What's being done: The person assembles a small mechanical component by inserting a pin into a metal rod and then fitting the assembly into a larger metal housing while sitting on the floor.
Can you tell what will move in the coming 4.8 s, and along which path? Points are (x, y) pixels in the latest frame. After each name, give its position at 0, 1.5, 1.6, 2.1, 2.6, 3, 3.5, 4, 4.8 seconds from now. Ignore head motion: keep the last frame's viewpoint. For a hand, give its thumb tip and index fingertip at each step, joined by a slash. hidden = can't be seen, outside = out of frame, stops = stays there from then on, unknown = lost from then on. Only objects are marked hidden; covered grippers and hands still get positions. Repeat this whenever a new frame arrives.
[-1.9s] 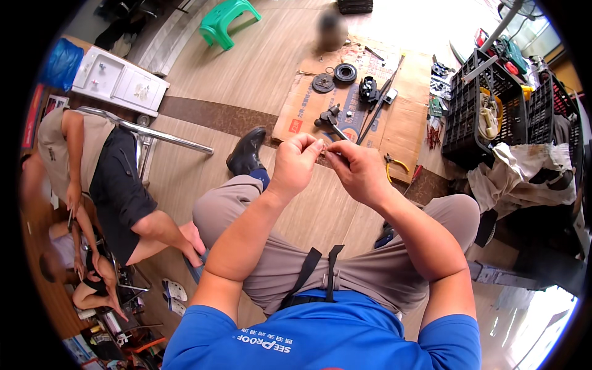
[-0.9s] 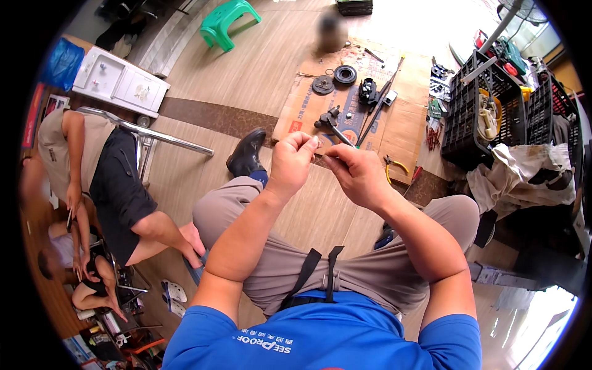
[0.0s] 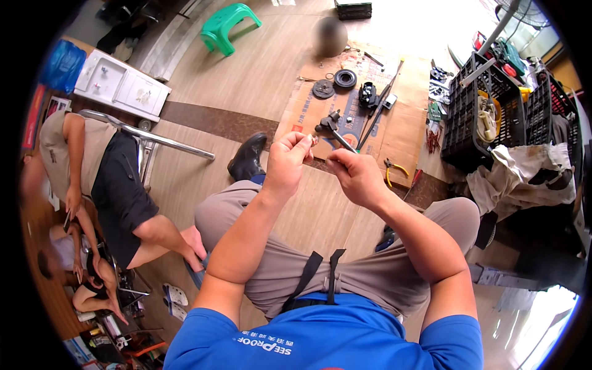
small metal valve part: (314, 141) (306, 137) (307, 139) (335, 172) (332, 164) (329, 161) (329, 162) (332, 163) (321, 148)
left hand: (308, 136)/(313, 143) (303, 133)/(308, 139) (303, 135)/(307, 140) (330, 169)/(327, 174) (329, 163)/(328, 168) (325, 157)/(323, 162) (325, 157)/(322, 165) (328, 160)/(329, 167) (316, 144)/(320, 150)
right hand: (331, 164)/(335, 164) (329, 173)/(332, 172) (328, 175)/(331, 175) (356, 132)/(357, 131) (361, 132)/(360, 132) (341, 159)/(333, 141) (339, 164)/(343, 162) (339, 156)/(340, 155) (329, 165)/(331, 166)

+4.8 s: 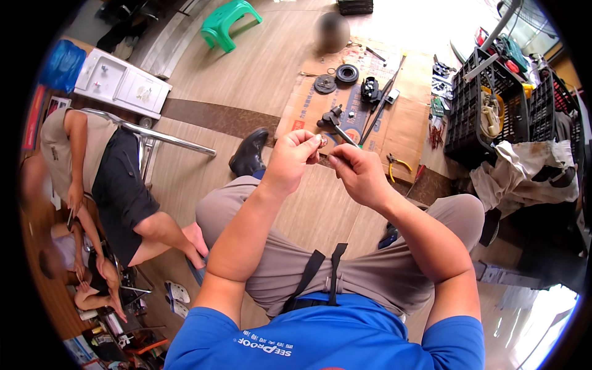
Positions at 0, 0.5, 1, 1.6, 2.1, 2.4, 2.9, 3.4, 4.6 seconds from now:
small metal valve part: (323, 142) (336, 156) (335, 158) (325, 143) (330, 146) (344, 160) (315, 135) (338, 158) (331, 154)
left hand: (317, 138)/(322, 144) (332, 153)/(331, 158) (333, 154)/(333, 162) (321, 139)/(326, 146) (324, 141)/(326, 148) (339, 157)/(337, 163) (310, 132)/(315, 137) (333, 155)/(330, 162) (328, 150)/(325, 159)
right hand: (331, 160)/(333, 160) (340, 152)/(344, 150) (343, 144)/(345, 143) (339, 151)/(340, 151) (338, 156)/(341, 153) (349, 138)/(350, 136) (335, 161)/(337, 159) (351, 139)/(352, 137) (345, 157)/(345, 153)

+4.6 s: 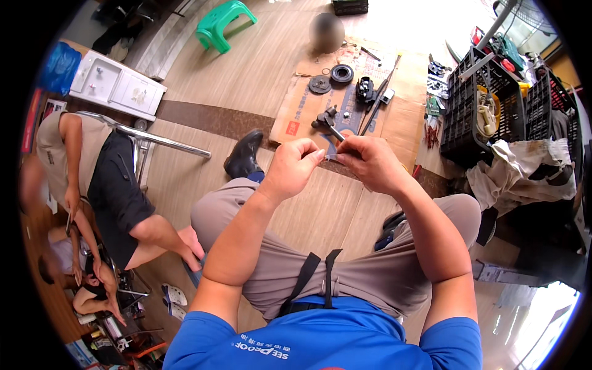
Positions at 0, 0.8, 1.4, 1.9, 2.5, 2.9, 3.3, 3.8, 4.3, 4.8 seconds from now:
small metal valve part: (326, 155) (331, 160) (332, 162) (320, 144) (326, 151) (334, 160) (314, 142) (329, 155) (326, 150) (318, 142)
left hand: (322, 152)/(319, 161) (328, 156)/(329, 163) (330, 157)/(331, 164) (315, 142)/(320, 147) (321, 146)/(323, 153) (332, 157)/(332, 164) (310, 138)/(316, 144) (325, 153)/(325, 159) (324, 150)/(327, 157) (312, 138)/(317, 145)
right hand: (339, 158)/(340, 155) (339, 149)/(342, 146) (339, 151)/(341, 148) (331, 159)/(331, 157) (332, 158)/(335, 156) (342, 142)/(344, 142) (330, 163)/(332, 162) (340, 148)/(343, 146) (342, 144)/(344, 144) (357, 132)/(350, 119)

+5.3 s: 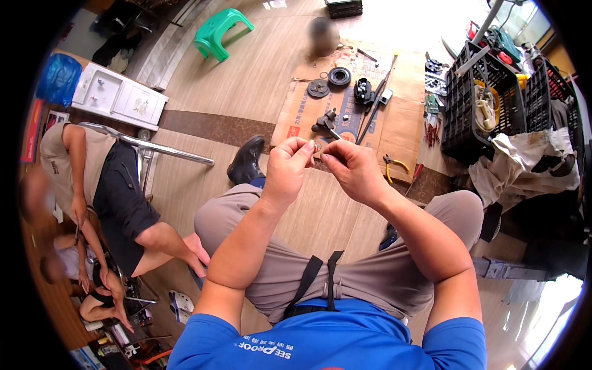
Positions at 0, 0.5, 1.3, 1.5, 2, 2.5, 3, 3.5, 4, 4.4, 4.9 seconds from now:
small metal valve part: (316, 148) (326, 153) (329, 161) (327, 159) (310, 148) (321, 155) (325, 156) (319, 154) (314, 151) (306, 148) (302, 146)
left hand: (309, 142)/(316, 149) (321, 150)/(321, 158) (327, 156)/(328, 164) (324, 154)/(326, 162) (308, 143)/(314, 149) (319, 150)/(322, 158) (322, 153)/(325, 159) unknown
right hand: (326, 157)/(327, 156) (332, 150)/(335, 149) (334, 146)/(337, 144) (334, 148)/(337, 147) (323, 166)/(326, 164) (331, 154)/(334, 154) (337, 144)/(338, 144) (339, 141)/(340, 139) (345, 135)/(345, 135) (357, 129)/(356, 131) (380, 128)/(380, 129)

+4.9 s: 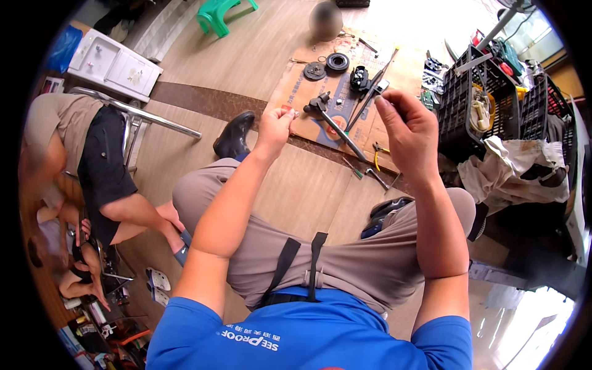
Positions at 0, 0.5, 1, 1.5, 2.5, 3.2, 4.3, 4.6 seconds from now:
small metal valve part: (294, 114) (290, 169) (298, 182) stops
small red plastic packet: (352, 160) (352, 160) (352, 160) (352, 160) (342, 160) hidden hidden (302, 105)
left hand: (293, 111)/(295, 119) (291, 165)/(285, 169) (299, 187)/(294, 186) (279, 166)/(274, 167) (338, 167)/(339, 168) (336, 121)/(340, 119) (328, 112)/(316, 91) (297, 94)/(307, 97)
right hand: (377, 101)/(377, 103) (389, 116)/(389, 116) (370, 115)/(371, 113) (390, 118)/(389, 110) (402, 119)/(402, 114) (321, 138)/(324, 110) (347, 85)/(302, 97) (342, 87)/(328, 100)

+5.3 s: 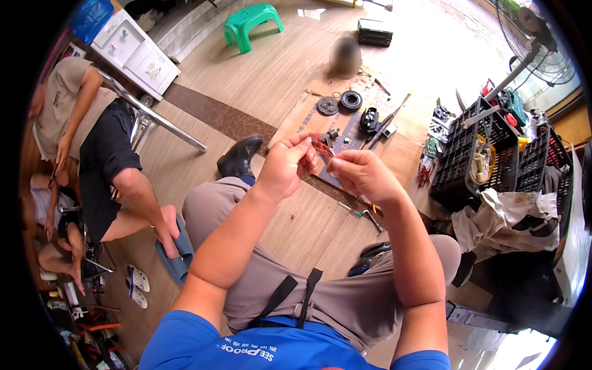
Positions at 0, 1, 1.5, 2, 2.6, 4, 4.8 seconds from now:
small red plastic packet: (319, 148) (342, 171) (361, 179) (338, 171) (347, 179) (333, 167) (332, 160)
left hand: (310, 139)/(320, 134) (329, 155)/(338, 151) (327, 166)/(335, 164) (317, 159)/(321, 155) (321, 177)/(325, 172) (324, 158)/(329, 162) (325, 154)/(340, 149)
right hand: (330, 161)/(327, 174) (323, 180)/(334, 138) (333, 170)/(333, 162) (316, 176)/(317, 191) (328, 176)/(329, 177) (335, 164)/(332, 166) (334, 166)/(332, 157)

